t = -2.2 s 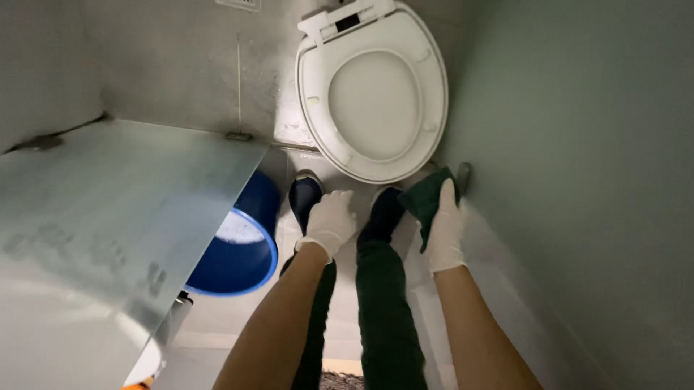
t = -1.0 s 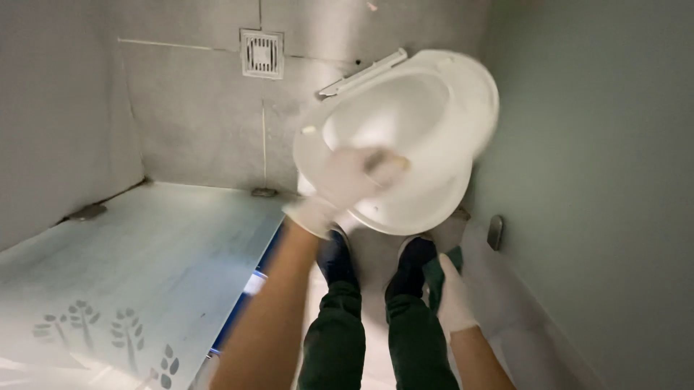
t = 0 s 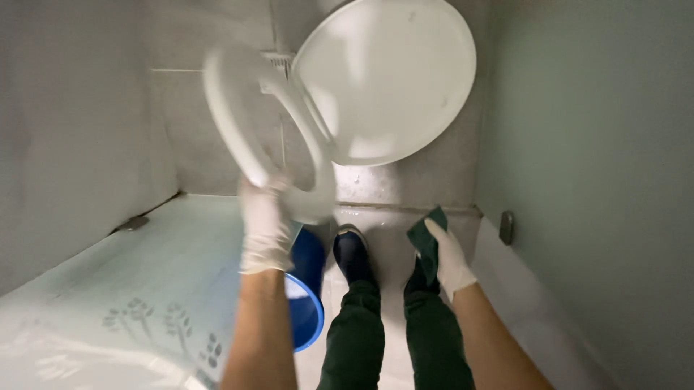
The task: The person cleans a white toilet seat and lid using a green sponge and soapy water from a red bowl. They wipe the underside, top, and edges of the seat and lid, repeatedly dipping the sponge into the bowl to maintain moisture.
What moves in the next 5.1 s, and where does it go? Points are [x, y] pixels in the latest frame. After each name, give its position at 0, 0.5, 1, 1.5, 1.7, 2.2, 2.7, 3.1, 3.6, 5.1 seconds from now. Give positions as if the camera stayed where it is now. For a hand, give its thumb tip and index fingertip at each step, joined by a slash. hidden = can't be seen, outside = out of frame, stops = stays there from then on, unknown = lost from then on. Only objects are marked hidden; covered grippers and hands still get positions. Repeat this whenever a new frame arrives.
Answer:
white toilet seat with lid: [345, 103] [387, 143] [398, 167] [409, 184] stops
green sponge: [426, 238] [442, 312] [422, 348] [354, 375] outside [290, 388] [290, 274] [319, 248] [287, 296] outside
left hand: [287, 175]/[265, 156] [392, 253]/[376, 232] [407, 290]/[395, 266] [312, 360]/[306, 336] outside/[286, 372] outside/[265, 379] [268, 376]/[264, 360] [268, 373]/[265, 359] outside outside
right hand: [430, 222]/[426, 220] [446, 299]/[439, 291] [415, 344]/[415, 320] [353, 373]/[350, 353] outside/[332, 381] [282, 386]/[289, 361] [287, 288]/[296, 264] [312, 262]/[315, 246] [286, 295]/[293, 289] outside

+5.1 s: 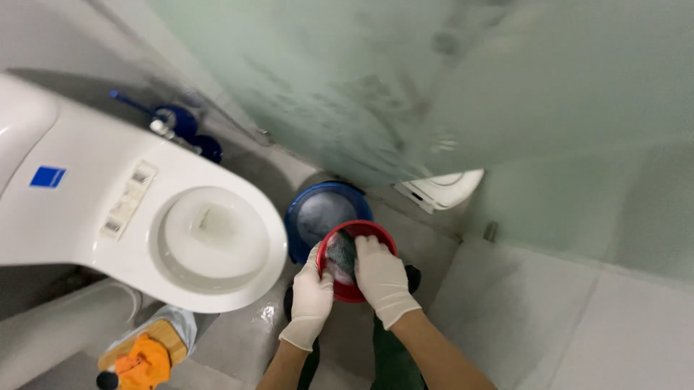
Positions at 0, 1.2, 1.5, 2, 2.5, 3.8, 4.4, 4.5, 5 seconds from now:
white toilet seat with lid: [442, 188] [442, 188] [442, 188] [442, 188] [442, 188] [442, 188] [449, 151] [452, 145] [460, 131]
green sponge: [343, 255] [441, 160] [458, 145] [423, 159] [411, 144] [419, 164] [444, 184] [448, 177] [449, 160]
red bowl: [356, 260] [491, 194] [469, 145] [434, 143] [417, 136] [374, 133] stops
left hand: [324, 272]/[321, 242] [468, 186]/[469, 170] [441, 142]/[444, 130] [416, 136]/[421, 126] [401, 132]/[408, 125] [375, 118]/[371, 109] [410, 141]/[407, 129] [411, 145]/[409, 135] [404, 154]/[403, 142]
right hand: [359, 260]/[360, 244] [470, 197]/[469, 192] [451, 156]/[460, 134] [420, 149]/[421, 151] [412, 141]/[410, 137] [414, 161]/[412, 152] [429, 187]/[430, 180] [437, 182]/[432, 175] [436, 164]/[439, 153]

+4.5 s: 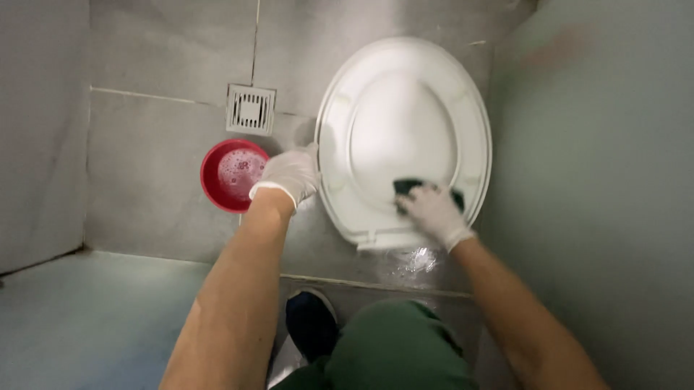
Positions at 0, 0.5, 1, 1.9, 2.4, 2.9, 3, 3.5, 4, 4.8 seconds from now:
white toilet seat with lid: [403, 143] [412, 105] [398, 112] stops
green sponge: [425, 196] [415, 167] [413, 168] [272, 333] outside outside outside [243, 361] [359, 149] [420, 160]
blue bucket: [236, 375] [236, 375] [236, 375] [236, 375] [215, 387] outside outside outside stops
left hand: [318, 175]/[313, 152] [312, 197]/[305, 171] [359, 240]/[359, 198] outside outside/[164, 375] outside outside outside/[254, 375] [310, 238]/[296, 220] [323, 141]/[294, 124]
right hand: [408, 213]/[395, 200] [392, 182]/[389, 160] [391, 167]/[379, 159] outside/[223, 388] outside outside outside outside [361, 156]/[365, 152] [394, 175]/[397, 169]

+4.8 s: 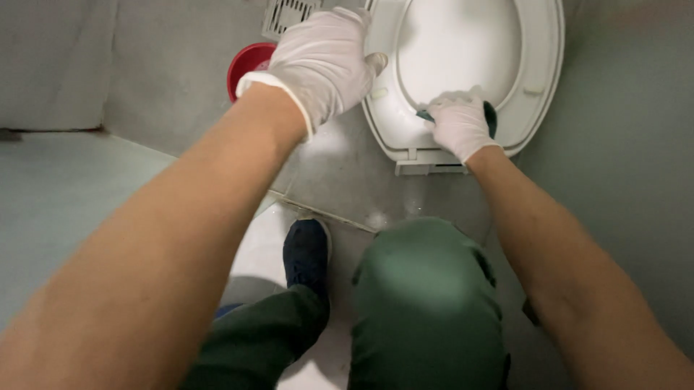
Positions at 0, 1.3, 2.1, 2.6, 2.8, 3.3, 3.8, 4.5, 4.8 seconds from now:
white toilet seat with lid: [461, 60] [430, 107] [388, 131] [394, 137] stops
green sponge: [461, 115] [432, 201] [455, 200] [406, 111] [391, 130] [409, 132] [423, 126] [395, 138] [398, 142]
red bowl: [255, 71] [255, 71] [255, 71] [255, 71] [255, 71] [258, 69] [369, 101] [369, 105] [380, 103]
left hand: [381, 56]/[353, 32] [369, 175]/[374, 142] [384, 223]/[384, 191] [380, 212]/[382, 191] [285, 130]/[265, 128] [255, 111]/[230, 93] [329, 118]/[319, 82] [331, 127]/[325, 81] [335, 122]/[331, 78]
right hand: [429, 125]/[433, 120] [424, 232]/[416, 199] [426, 220]/[449, 184] [399, 132]/[400, 103] [390, 154]/[378, 127] [401, 161]/[400, 125] [408, 151]/[413, 112] [381, 153]/[371, 131] [386, 148]/[374, 131]

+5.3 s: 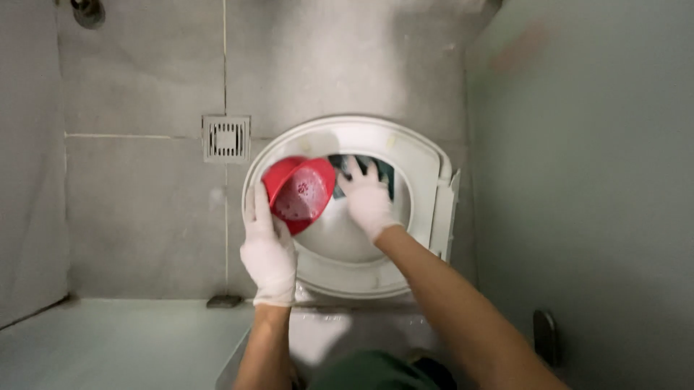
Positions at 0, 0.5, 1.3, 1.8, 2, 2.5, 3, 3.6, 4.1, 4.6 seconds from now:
white toilet seat with lid: [349, 206] [349, 203] [355, 197] [361, 198] [358, 193] [362, 194] [365, 194] [365, 197] [369, 199] [373, 193]
green sponge: [363, 175] [336, 214] [339, 212] [347, 215] [352, 159] [351, 159] [365, 159] [346, 240] [340, 242] [349, 246]
red bowl: [298, 193] [297, 185] [207, 240] stops
left hand: [274, 220]/[258, 183] [276, 216]/[260, 180] [233, 264]/[214, 265] [326, 243]/[273, 220] [325, 246]/[286, 215] [327, 251]/[295, 215] [326, 246]/[296, 212] [331, 251]/[296, 216] [313, 259]/[301, 248] [310, 258]/[292, 238]
right hand: [348, 195]/[334, 176] [334, 230]/[319, 217] [342, 249]/[318, 232] [349, 237]/[325, 227] [344, 180]/[325, 158] [325, 184]/[318, 165] [353, 168]/[338, 147] [347, 251]/[338, 236] [340, 237]/[339, 229] [343, 257]/[354, 261]

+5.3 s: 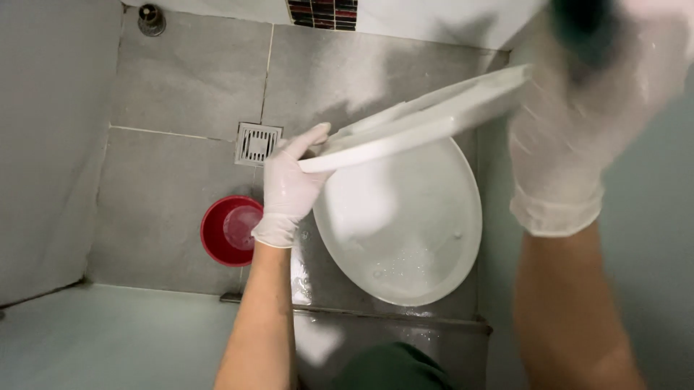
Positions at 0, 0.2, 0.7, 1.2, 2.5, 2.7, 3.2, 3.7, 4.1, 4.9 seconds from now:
white toilet seat with lid: [399, 179] [391, 168] [369, 153] [368, 152] [356, 154] [354, 151] [357, 151] [349, 149] [354, 153] [362, 156]
green sponge: [583, 30] [491, 130] [374, 170] [404, 150] [362, 185] [362, 180] [377, 159] [360, 168] [339, 183] [310, 206]
left hand: [335, 165]/[325, 129] [321, 151]/[306, 126] [282, 142]/[264, 129] [278, 149]/[263, 137] [265, 159]/[253, 148] [269, 161]/[256, 150] [271, 161]/[257, 151] [262, 175]/[246, 168] [274, 181]/[263, 173] [281, 183]/[268, 173]
right hand: [537, 59]/[543, 22] [475, 144]/[507, 116] [365, 203]/[356, 178] [370, 157]/[384, 134] [358, 202]/[346, 170] [354, 198]/[340, 161] [363, 180]/[348, 155] [360, 186]/[342, 161] [339, 208]/[316, 187] [325, 210]/[313, 190]

